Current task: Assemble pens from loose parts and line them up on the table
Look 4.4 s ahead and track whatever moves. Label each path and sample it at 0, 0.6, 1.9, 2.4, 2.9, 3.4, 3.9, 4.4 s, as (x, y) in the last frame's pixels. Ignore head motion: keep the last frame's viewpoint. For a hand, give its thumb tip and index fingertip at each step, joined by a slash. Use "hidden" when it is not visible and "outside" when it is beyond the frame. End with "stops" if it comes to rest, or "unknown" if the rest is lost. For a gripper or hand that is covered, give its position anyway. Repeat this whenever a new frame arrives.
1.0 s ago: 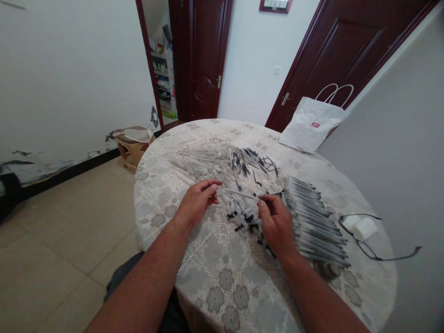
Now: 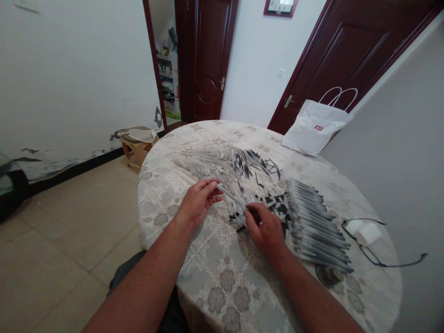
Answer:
translucent grey pen: (234, 198) (230, 198) (311, 217) hidden hidden hidden hidden hidden
left hand: (218, 184)/(219, 182) (218, 183)/(220, 183) (236, 198)/(233, 200) (229, 194)/(227, 195) (224, 193)/(224, 194) (225, 195)/(226, 196) (230, 194)/(231, 194) (226, 190)/(225, 193)
right hand: (248, 213)/(246, 208) (242, 214)/(238, 208) (322, 224)/(314, 220) (308, 214)/(301, 213) (249, 202)/(249, 202) (254, 201)/(254, 202) (247, 199)/(246, 200) (257, 200)/(254, 200)

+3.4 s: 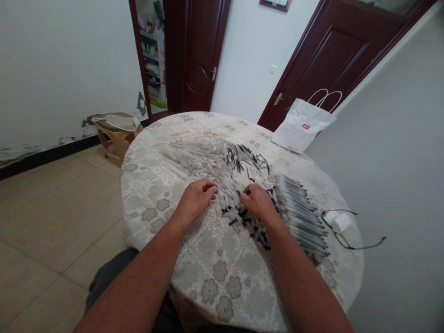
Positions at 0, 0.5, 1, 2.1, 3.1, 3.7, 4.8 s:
translucent grey pen barrel: hidden hidden hidden (209, 183) (197, 176) (197, 176) (215, 189)
thin black ink refill: hidden hidden hidden (245, 188) (224, 187) (224, 187) (227, 194)
left hand: (219, 189)/(219, 190) (224, 188)/(224, 188) (220, 184)/(218, 187) (217, 183)/(217, 185) (191, 166)/(193, 173) (192, 167)/(194, 173) (223, 188)/(221, 190)
right hand: (246, 195)/(245, 196) (240, 193)/(239, 194) (249, 194)/(246, 194) (247, 193)/(250, 194) (234, 197)/(235, 197) (235, 198)/(235, 199) (235, 194)/(235, 197)

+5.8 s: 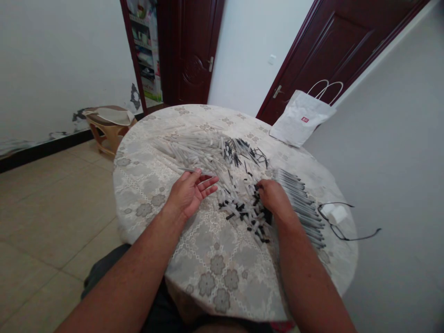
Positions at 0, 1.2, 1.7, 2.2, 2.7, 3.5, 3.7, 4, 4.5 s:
left hand: (203, 171)/(198, 175) (210, 174)/(206, 175) (214, 176)/(210, 176) (213, 175)/(209, 175) (214, 175)/(210, 176) (216, 177)/(212, 179) stops
right hand: (262, 190)/(257, 187) (227, 186)/(228, 184) (224, 188)/(226, 186) (226, 189)/(225, 185) (227, 187)/(226, 188) (229, 187)/(227, 199) (230, 187)/(227, 191) (229, 187)/(227, 200) (230, 187)/(228, 200)

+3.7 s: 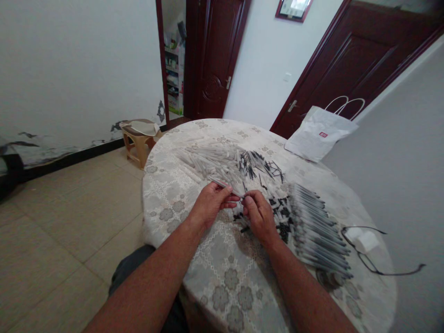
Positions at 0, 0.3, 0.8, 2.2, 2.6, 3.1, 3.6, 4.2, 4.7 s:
translucent grey pen barrel: (228, 191) (226, 189) (227, 190) (227, 189) (245, 197) (256, 208) (255, 215) (251, 209) (249, 209)
left hand: (234, 187)/(229, 189) (234, 188)/(229, 189) (234, 188)/(230, 190) (235, 188)/(230, 189) (237, 204)/(234, 203) (229, 219)/(234, 217) (237, 209)/(235, 212) (238, 193)/(235, 197) (240, 191)/(236, 197)
right hand: (247, 198)/(244, 202) (246, 198)/(243, 211) (247, 198)/(244, 212) (248, 198)/(246, 208) (259, 204)/(256, 205) (270, 222)/(266, 221) (269, 230)/(264, 228) (269, 230)/(263, 227) (264, 230)/(260, 224)

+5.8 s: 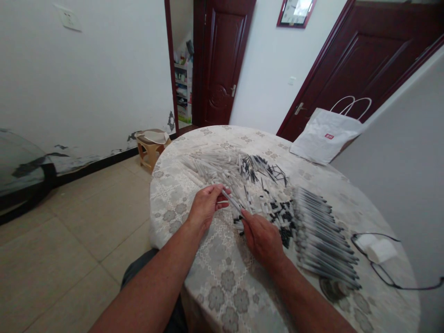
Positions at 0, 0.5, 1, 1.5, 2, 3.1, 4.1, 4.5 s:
translucent grey pen barrel: (234, 203) (239, 206) (258, 213) (320, 216) hidden hidden hidden hidden
left hand: (224, 185)/(226, 190) (229, 187)/(230, 191) (251, 208)/(248, 205) (241, 197)/(237, 198) (226, 186)/(223, 187) (222, 188)/(223, 191) (229, 191)/(228, 196) (225, 188)/(225, 193)
right hand: (246, 223)/(241, 211) (250, 221)/(245, 216) (263, 220)/(259, 216) (333, 224)/(326, 221) (327, 223)/(319, 218) (261, 211)/(263, 213) (260, 204)/(261, 205) (260, 204)/(260, 208)

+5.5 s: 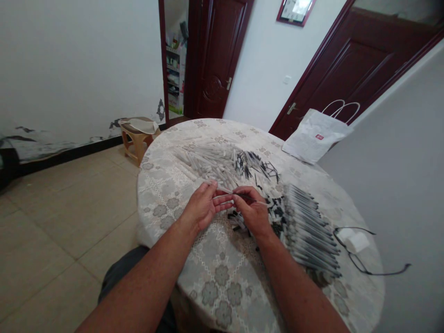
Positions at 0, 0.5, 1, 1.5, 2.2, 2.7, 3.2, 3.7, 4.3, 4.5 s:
right hand: (236, 196)/(237, 194) (264, 187)/(253, 185) (251, 189)/(248, 188) (240, 202)/(236, 202) (245, 190)/(242, 191) (238, 194)/(236, 191) (236, 195)/(236, 192) (238, 194)/(234, 199) (239, 196)/(236, 207) (242, 195)/(236, 208)

